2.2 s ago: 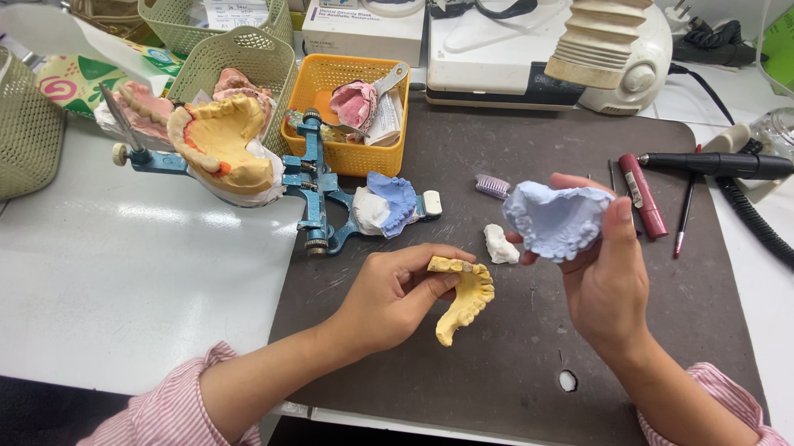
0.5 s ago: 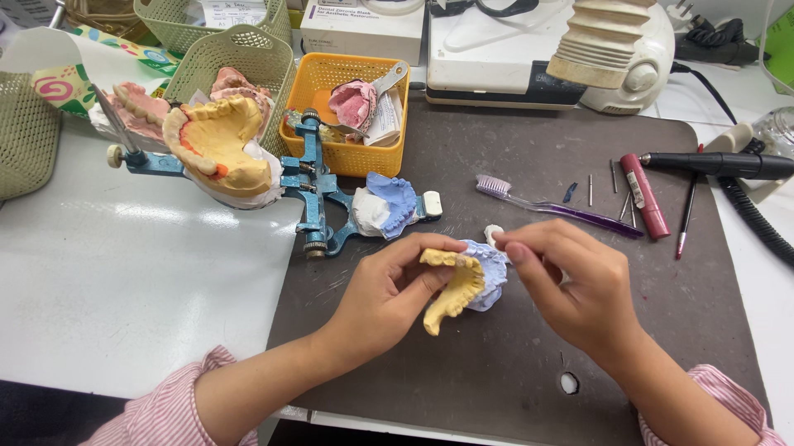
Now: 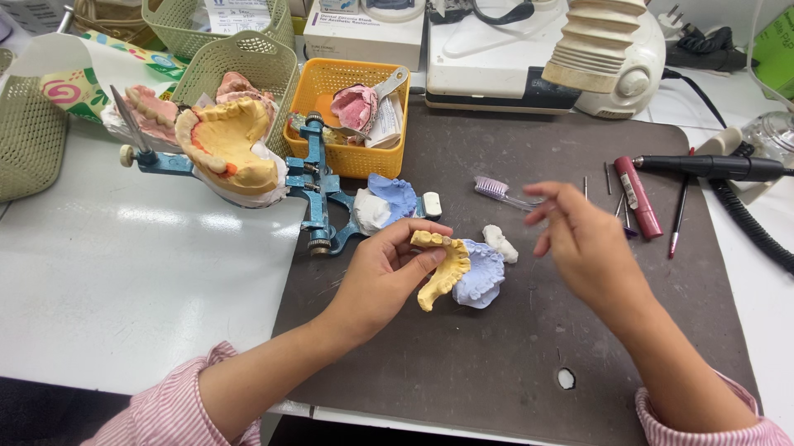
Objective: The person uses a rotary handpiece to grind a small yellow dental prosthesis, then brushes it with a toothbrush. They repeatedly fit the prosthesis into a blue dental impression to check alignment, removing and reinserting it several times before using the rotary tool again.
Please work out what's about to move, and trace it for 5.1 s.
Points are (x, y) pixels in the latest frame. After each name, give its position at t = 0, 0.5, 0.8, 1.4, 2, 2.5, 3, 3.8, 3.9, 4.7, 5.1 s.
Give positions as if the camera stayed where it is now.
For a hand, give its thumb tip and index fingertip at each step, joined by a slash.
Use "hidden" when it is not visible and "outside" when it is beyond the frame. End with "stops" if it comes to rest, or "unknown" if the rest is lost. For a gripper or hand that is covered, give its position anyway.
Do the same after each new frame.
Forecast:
yellow lower dental cast: (450, 263) (450, 273) (453, 275) (448, 268) (450, 273) (458, 278) (452, 283) (442, 272) (443, 272) (442, 283) (449, 287)
pale blue upper dental cast: (480, 274) (480, 274) (480, 274) (480, 274) (480, 274) (480, 274) (480, 274) (469, 275) (469, 275) (448, 255) (448, 255)
dark blue articulating paper strip: (563, 193) (563, 193) (546, 207) (508, 239) (474, 268) (464, 260) (457, 251) (445, 238) (445, 238) (451, 246) (466, 253)
left hand: (440, 253)/(450, 236) (442, 266)/(452, 249) (443, 268)/(454, 251) (439, 258)/(450, 242) (440, 265)/(449, 245) (448, 268)/(455, 248) (452, 271)/(453, 257) (433, 253)/(433, 241) (433, 252)/(433, 241) (438, 260)/(436, 247) (449, 274)/(448, 255)
right hand: (543, 212)/(531, 196) (581, 186)/(575, 183) (561, 202)/(547, 200) (567, 198)/(572, 190) (487, 259)/(485, 240) (481, 252)/(482, 239) (475, 264)/(476, 248) (460, 290)/(472, 248) (467, 281)/(480, 247) (460, 266)/(461, 245) (468, 263)/(456, 258)

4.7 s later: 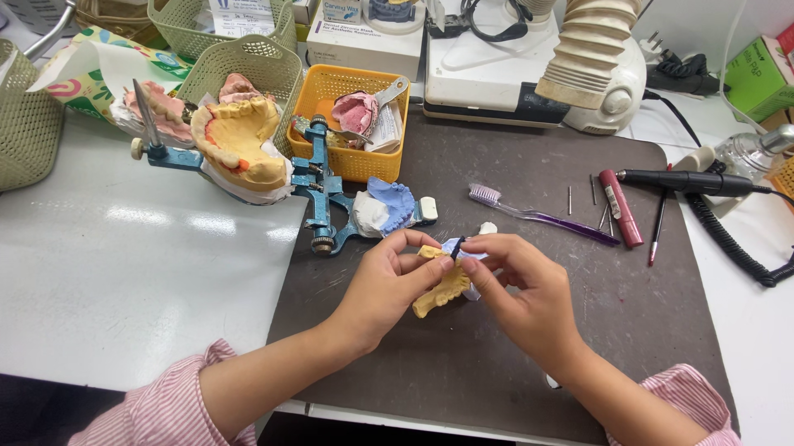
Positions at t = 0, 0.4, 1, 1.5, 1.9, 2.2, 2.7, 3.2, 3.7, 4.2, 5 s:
yellow lower dental cast: (447, 284) (454, 287) (451, 288) (453, 282) (453, 274) (446, 257) (451, 264) (445, 255) (462, 254) (477, 276) (475, 294)
pale blue upper dental cast: (466, 261) (466, 261) (466, 261) (466, 261) (466, 261) (472, 288) (528, 231) (471, 286) (499, 281) (522, 271) (534, 276)
dark blue articulating paper strip: (458, 248) (470, 256) (457, 260) (456, 251) (449, 244) (437, 233) (444, 241) (440, 230) (451, 238) (467, 281) (456, 270)
small tooth-colored dental crown: hidden hidden hidden hidden hidden hidden (434, 241) (432, 230) hidden hidden (458, 284)
left hand: (444, 261)/(441, 249) (455, 274)/(452, 257) (450, 268)/(450, 253) (446, 261)/(462, 243) (441, 253)/(452, 242) (434, 251)/(441, 229) (433, 255)/(447, 235) (427, 246)/(437, 224) (445, 267)/(446, 234) (450, 283)/(461, 277) (445, 267)/(450, 261)
right hand: (466, 267)/(467, 247) (472, 265)/(459, 260) (475, 272)/(459, 258) (486, 282)/(463, 253) (482, 265)/(507, 281) (481, 272)/(493, 268) (551, 204)/(511, 199) (472, 256)/(456, 251) (474, 256)/(462, 247) (493, 278)/(493, 258) (505, 292)/(501, 268)

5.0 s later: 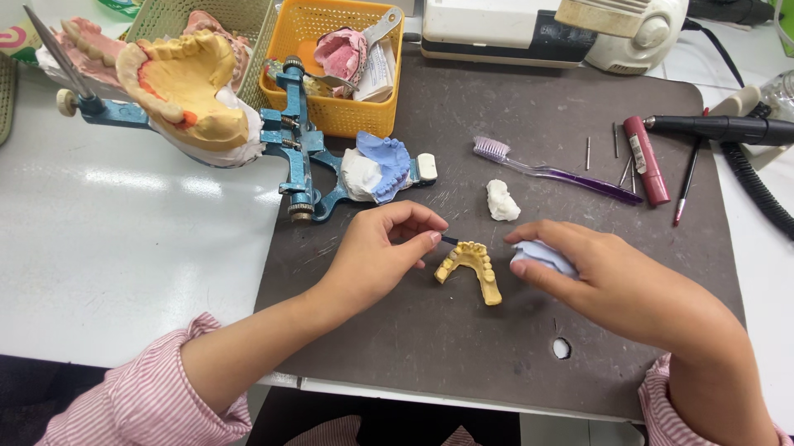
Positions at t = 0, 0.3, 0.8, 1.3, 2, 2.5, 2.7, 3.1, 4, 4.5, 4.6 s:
yellow lower dental cast: (470, 263) (470, 263) (470, 263) (470, 263) hidden hidden hidden hidden hidden (420, 232) (421, 228)
pale blue upper dental cast: (543, 258) (550, 252) (553, 273) (504, 276) (398, 314) (377, 335) (383, 330) (420, 316) (391, 335) (393, 262) (406, 254)
dark blue articulating paper strip: (450, 240) (449, 253) (449, 262) (451, 267) hidden hidden hidden hidden hidden (430, 253) (440, 260)
left hand: (438, 237)/(444, 230) (435, 250)/(440, 232) (437, 256)/(440, 236) (438, 262)/(439, 240) (438, 264)/(440, 238) (439, 264)/(440, 239) (439, 265)/(439, 239) (438, 268)/(444, 245) (434, 264)/(463, 238) (400, 221)/(415, 199) (403, 228)/(419, 189)
right hand: (505, 265)/(502, 236) (517, 259)/(525, 233) (547, 324)/(519, 235) (517, 279)/(527, 245) (433, 282)/(500, 276) (431, 324)/(465, 252) (436, 322)/(465, 250) (443, 305)/(492, 247) (433, 329)/(455, 220) (437, 287)/(450, 165) (447, 284)/(460, 169)

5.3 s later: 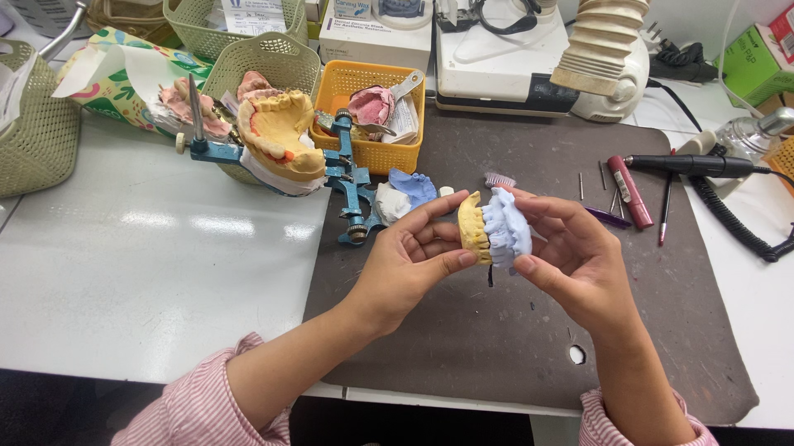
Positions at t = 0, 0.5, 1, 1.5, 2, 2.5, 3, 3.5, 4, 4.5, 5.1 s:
yellow lower dental cast: (471, 228) (466, 220) (460, 239) (455, 259) (453, 255) (453, 257) (453, 258) (452, 260) (452, 262) (453, 256) (447, 279)
pale blue upper dental cast: (506, 228) (494, 230) (460, 238) (448, 228) (442, 225) (444, 229) (445, 231) (444, 231) (444, 233) (441, 230) (450, 248)
dark blue articulating paper strip: (490, 274) (481, 273) (472, 281) (460, 266) (456, 254) (457, 256) (458, 255) (459, 255) (459, 258) (461, 266) (489, 317)
left hand: (469, 260)/(466, 198) (467, 251)/(467, 193) (455, 227)/(472, 227) (436, 206)/(470, 221) (430, 203)/(462, 219) (433, 209)/(459, 218) (435, 209)/(457, 221) (433, 210)/(457, 224) (435, 210)/(457, 227) (431, 208)/(459, 222) (455, 233)/(462, 239)
right hand: (520, 261)/(520, 205) (501, 275)/(503, 216) (480, 277)/(499, 220) (463, 280)/(481, 265) (466, 269)/(464, 261) (469, 267)/(473, 257) (468, 265)/(469, 254) (474, 265)/(476, 257) (472, 272)/(480, 265) (475, 278)/(486, 272) (497, 273)/(511, 244)

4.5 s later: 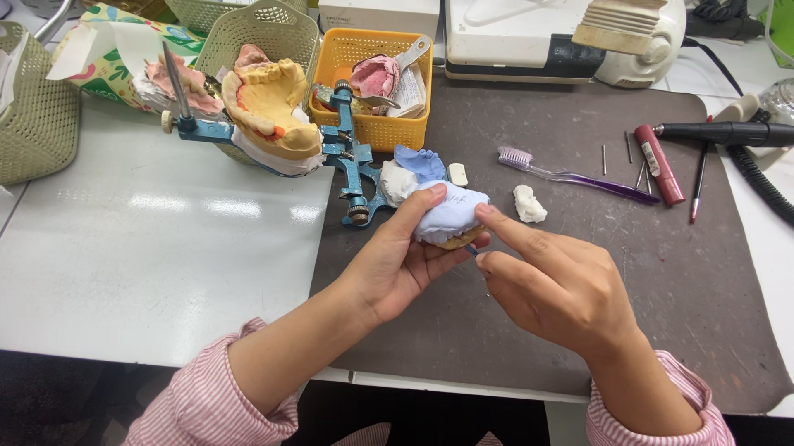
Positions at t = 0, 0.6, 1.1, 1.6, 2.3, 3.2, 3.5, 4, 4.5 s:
yellow lower dental cast: (460, 240) (454, 265) (449, 271) (450, 246) (451, 249) (455, 219) (449, 216) (458, 235) hidden
pale blue upper dental cast: (449, 213) (459, 232) (472, 248) (533, 197) (500, 237) stops
dark blue articulating paper strip: (471, 250) (502, 305) stops
small tooth-colored dental crown: hidden hidden hidden (464, 272) (461, 276) hidden hidden (498, 243) (495, 256)
left hand: (435, 189)/(467, 204) (462, 215)/(471, 222) (454, 210)/(472, 221) (429, 193)/(489, 216) (431, 198)/(496, 218) (445, 217)/(456, 212) (445, 226)/(449, 215) (453, 246)/(459, 223) (481, 266)/(491, 251)
right hand: (483, 264)/(495, 258) (508, 259)/(524, 226) (480, 289)/(480, 211) (529, 220)/(543, 167) (531, 216)/(540, 209) (453, 276)/(449, 261) (456, 277)/(449, 261) (505, 253)/(503, 234) (512, 283)/(511, 269)

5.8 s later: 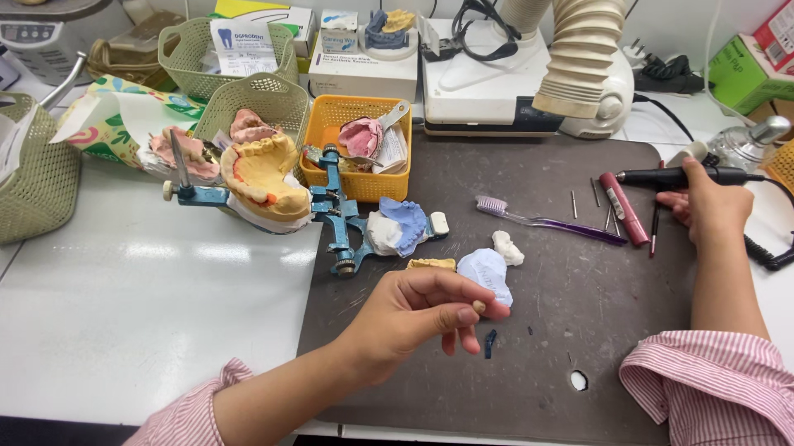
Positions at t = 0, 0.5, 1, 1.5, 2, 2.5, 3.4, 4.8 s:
small tooth-colored dental crown: (479, 306) (474, 294) (466, 291) (472, 290) (469, 291) (468, 288) (467, 290) (468, 295)
black rotary handpiece: (684, 177) (734, 156) (687, 134) (664, 130) (663, 133) (667, 132) (702, 126) (554, 342)
left hand: (467, 312)/(486, 301) (464, 299)/(483, 294) (460, 293)/(476, 290) (465, 295)/(478, 285) (462, 296)/(473, 283) (463, 291)/(473, 283) (458, 292)/(471, 281) (457, 297)/(466, 293)
right hand: (690, 159)/(685, 182) (729, 134)/(726, 146) (639, 127)/(636, 125) (621, 129)/(633, 138) (625, 128)/(628, 131) (622, 127)/(623, 130) (710, 121)/(692, 126) (493, 322)/(501, 293)

